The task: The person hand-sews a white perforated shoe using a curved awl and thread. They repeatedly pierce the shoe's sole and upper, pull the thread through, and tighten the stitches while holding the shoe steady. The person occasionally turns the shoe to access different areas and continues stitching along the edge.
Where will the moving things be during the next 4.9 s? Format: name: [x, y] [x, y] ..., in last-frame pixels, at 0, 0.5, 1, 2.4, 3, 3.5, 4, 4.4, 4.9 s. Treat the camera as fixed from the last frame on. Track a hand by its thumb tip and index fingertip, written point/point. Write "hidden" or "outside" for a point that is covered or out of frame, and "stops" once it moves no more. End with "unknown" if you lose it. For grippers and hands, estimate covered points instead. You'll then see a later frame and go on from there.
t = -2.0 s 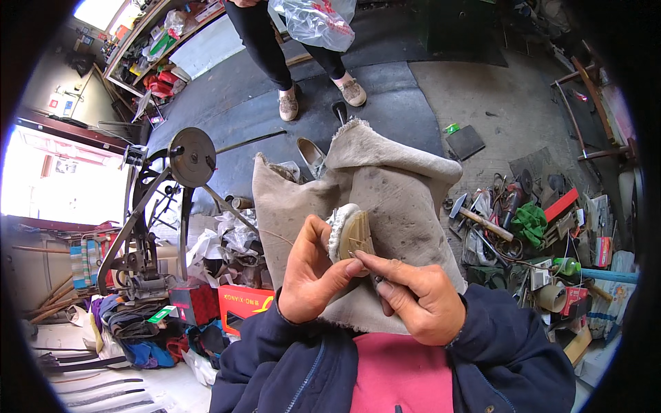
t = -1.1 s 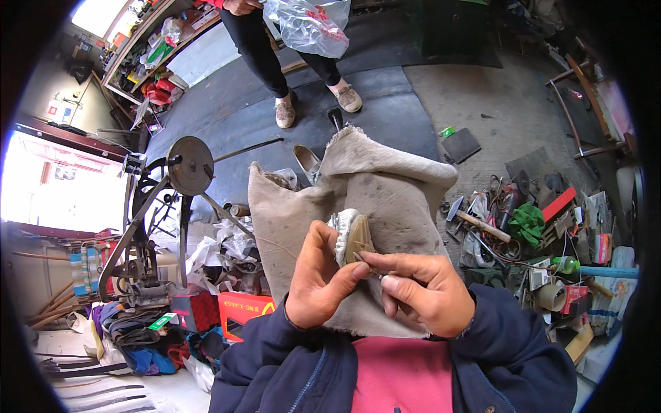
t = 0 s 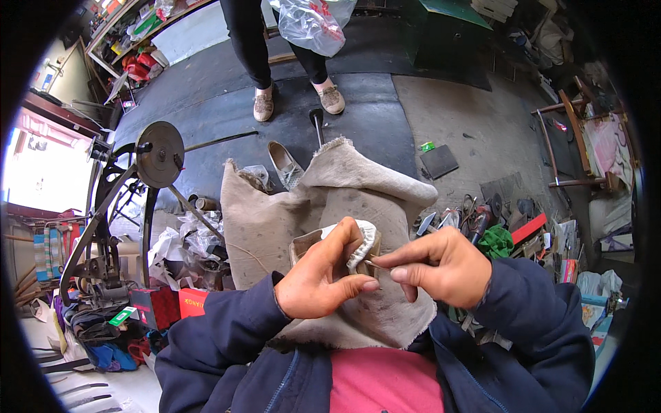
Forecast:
white perforated shoe: [356, 246] [345, 241] [332, 253] [332, 255] [354, 257] [347, 249] [350, 247] [347, 268] [356, 269]
sewing awl: [393, 267] [376, 258] [372, 259] [369, 262] [396, 300] [385, 291] [410, 280] [428, 285] [444, 278]
tan sewing thread: [246, 253] [246, 253] [246, 253] [246, 253] hidden hidden hidden [236, 256] [253, 264]
left hand: [375, 285]/[361, 253] [363, 274]/[345, 246] [326, 260]/[321, 251] [317, 257]/[318, 249] [376, 301]/[362, 292] [373, 289]/[357, 277] [384, 289]/[370, 277] [307, 269]/[300, 253] [357, 273]/[391, 251]
right hand: [392, 276]/[375, 264] [380, 263]/[362, 245] [375, 267]/[351, 251] [371, 268]/[349, 255] [404, 305]/[387, 294] [393, 294]/[382, 280] [410, 289]/[396, 280] [434, 290]/[416, 281] [447, 287]/[432, 274]

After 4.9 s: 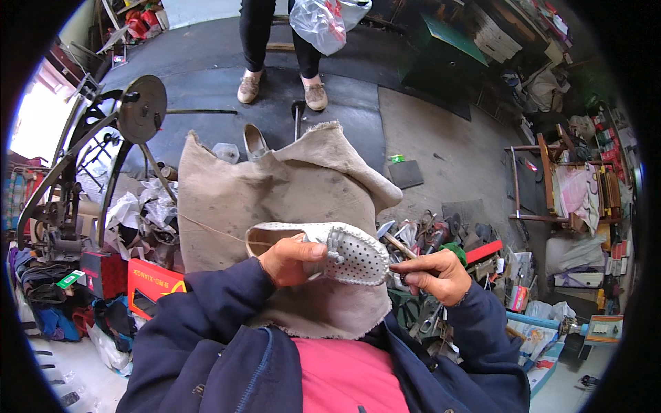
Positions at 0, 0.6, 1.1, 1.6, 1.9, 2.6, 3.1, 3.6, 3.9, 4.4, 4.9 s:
white perforated shoe: [322, 251] [318, 253] [310, 241] [311, 231] [313, 232] [324, 244] [318, 250] [325, 253] [320, 250] [317, 245] [305, 238]
sewing awl: [405, 274] [407, 283] [396, 268] [401, 265] [403, 263] [409, 258] [410, 263] [401, 267] [406, 262] [421, 256] [407, 240]
tan sewing thread: [219, 231] [220, 243] [216, 233] [224, 226] [231, 226] [235, 232] [261, 252] [246, 244] [225, 241] [216, 245] [238, 244]
left hand: [325, 253]/[357, 240] [380, 274]/[382, 260] [370, 262]/[366, 263] [374, 253]/[375, 254] [368, 246]/[372, 253] [286, 258]/[287, 241] [251, 255]/[251, 248] [262, 252]/[269, 259] [320, 257]/[336, 258] [368, 269]/[371, 264] [342, 214]/[350, 229]
right hand: [407, 282]/[394, 268] [413, 282]/[402, 274] [390, 272]/[386, 264] [386, 262]/[385, 263] [404, 261]/[397, 256] [408, 260]/[404, 254] [412, 265]/[404, 257] [400, 272]/[389, 263] [406, 269]/[396, 261] [415, 260]/[412, 254] [406, 245]/[402, 244]

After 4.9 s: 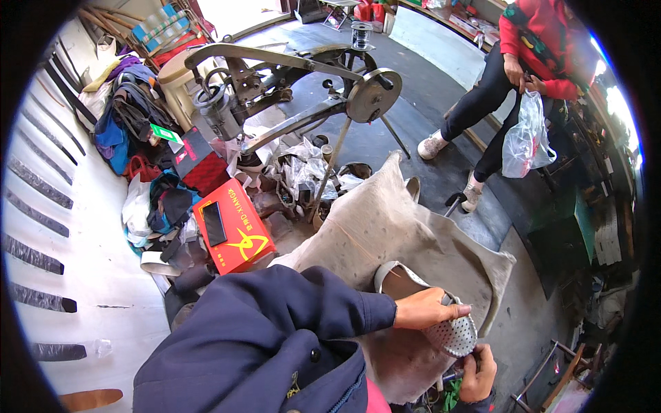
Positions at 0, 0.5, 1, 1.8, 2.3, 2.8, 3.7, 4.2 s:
white perforated shoe: [426, 306] [427, 305] [436, 303] stops
sewing awl: [474, 355] [470, 351] [457, 342] [456, 343] [459, 343] [457, 348] [456, 343] [457, 350]
tan sewing thread: [382, 271] [377, 261] [398, 262] [406, 264] [405, 269] [416, 270] [412, 273] [400, 264]
left hand: [469, 311]/[454, 322] [455, 307]/[440, 320] [451, 288]/[446, 305] [451, 293]/[448, 305] [450, 332]/[456, 322] [452, 323]/[455, 321] [448, 315]/[451, 310] [451, 323]/[457, 321]
right hand: [471, 358]/[468, 356] [461, 348]/[465, 347] [444, 336]/[455, 350] [452, 341]/[455, 342] [452, 343]/[458, 344] [458, 357]/[458, 346] [456, 350]/[456, 339] [459, 361]/[460, 346]

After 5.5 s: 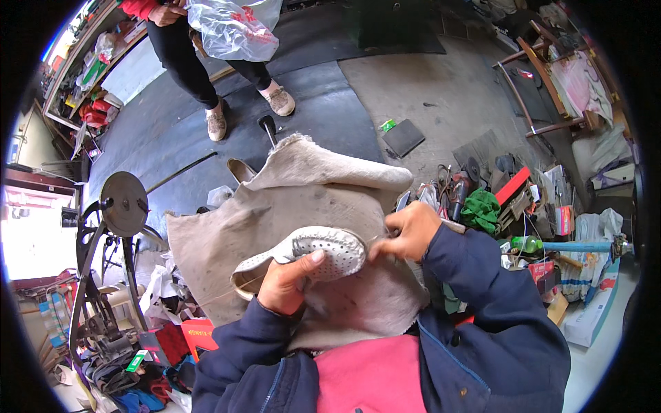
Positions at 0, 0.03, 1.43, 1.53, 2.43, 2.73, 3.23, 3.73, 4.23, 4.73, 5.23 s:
white perforated shoe: [302, 256] [302, 258] [311, 264] [311, 264] [315, 281] [332, 274] [332, 271] [327, 287] [321, 300] [325, 292] [326, 290]
sewing awl: [390, 234] [395, 228] [388, 238] [389, 238] [396, 267] [401, 271] [397, 274] [386, 273] [387, 287] stops
tan sewing thread: [229, 292] [229, 293] [281, 286] [272, 285] [378, 265] [395, 259] [389, 264] [366, 277] [361, 286] [368, 291] [370, 290]
left hand: [319, 254]/[330, 237] [318, 254]/[330, 237] [282, 295]/[268, 291] [257, 286]/[261, 288] [284, 301]/[274, 267] [369, 296]/[377, 259] [362, 297]/[365, 268] [348, 314]/[337, 268] [344, 308]/[338, 279] [349, 300]/[363, 289] [348, 300]/[365, 289]
right hand: [374, 252]/[403, 237] [378, 248]/[407, 235] [356, 270]/[379, 250] [357, 267]/[379, 247] [383, 280]/[374, 283] [388, 281]/[385, 294] [423, 268]/[403, 297] [388, 277]/[374, 252] [392, 294]/[376, 259] [385, 301]/[373, 267] [386, 296]/[374, 263]

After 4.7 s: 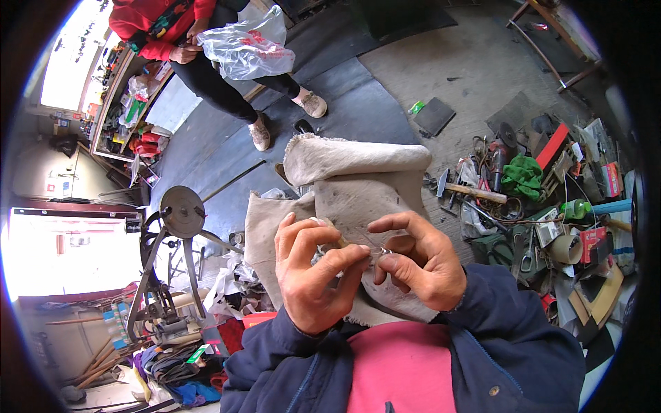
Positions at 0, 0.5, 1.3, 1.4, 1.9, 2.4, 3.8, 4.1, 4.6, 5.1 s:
white perforated shoe: [328, 253] [329, 251] [328, 248] [329, 248] [329, 253] [321, 246] [315, 250] [316, 249] [299, 271] [291, 261]
sewing awl: [386, 252] [383, 249] [463, 182] [446, 184] [420, 224] [390, 229] [361, 273] [367, 250] [332, 255] [363, 227]
tan sewing thread: [370, 251] [370, 250] [359, 218] [364, 222] [375, 230] [270, 269] [283, 301] [343, 236] [240, 267] [240, 267]
left hand: [356, 262]/[360, 248] [356, 263]/[361, 247] [332, 248]/[327, 243] [334, 247]/[329, 241] [329, 246]/[328, 227] [316, 282]/[306, 260] [241, 284]/[246, 297] [237, 280]/[237, 279] [332, 293]/[293, 277] [294, 276]/[271, 262]
right hand: [385, 260]/[374, 229] [383, 254]/[374, 225] [466, 160]/[438, 175] [428, 183]/[405, 182] [416, 209]/[404, 234] [359, 261]/[383, 244] [336, 285]/[359, 267] [337, 283]/[365, 264] [320, 262]/[323, 276] [367, 231]/[343, 208]

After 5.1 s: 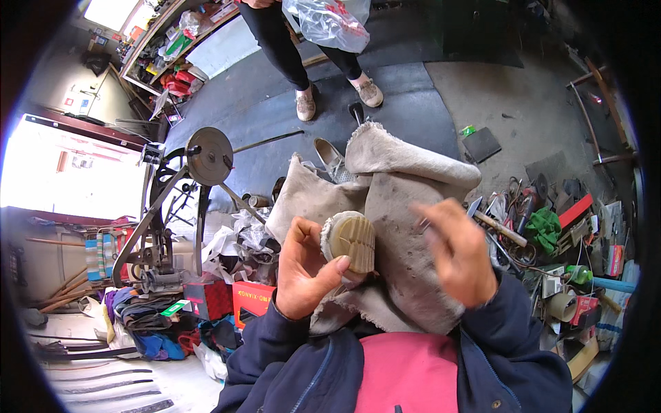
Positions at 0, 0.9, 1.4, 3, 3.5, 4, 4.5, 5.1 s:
white perforated shoe: [349, 244] [359, 235] [360, 232] [362, 226] [360, 225] [368, 222] [370, 227] [386, 232]
sewing awl: [432, 229] [385, 269] [388, 264] [398, 231] [395, 234] [397, 232] [404, 235] [427, 266]
left hand: [349, 261]/[323, 239] [364, 254]/[347, 232] [363, 247]/[348, 226] [373, 238]/[358, 221] [366, 238]/[349, 220] [372, 237]/[355, 219] [363, 231]/[358, 219] [409, 264]/[395, 253]
right hand: [433, 234]/[419, 205] [396, 280]/[372, 248] [392, 271]/[369, 237] [406, 238]/[381, 219] [398, 242]/[378, 214] [397, 239]/[379, 226] [406, 244]/[385, 230] [433, 267]/[417, 261]

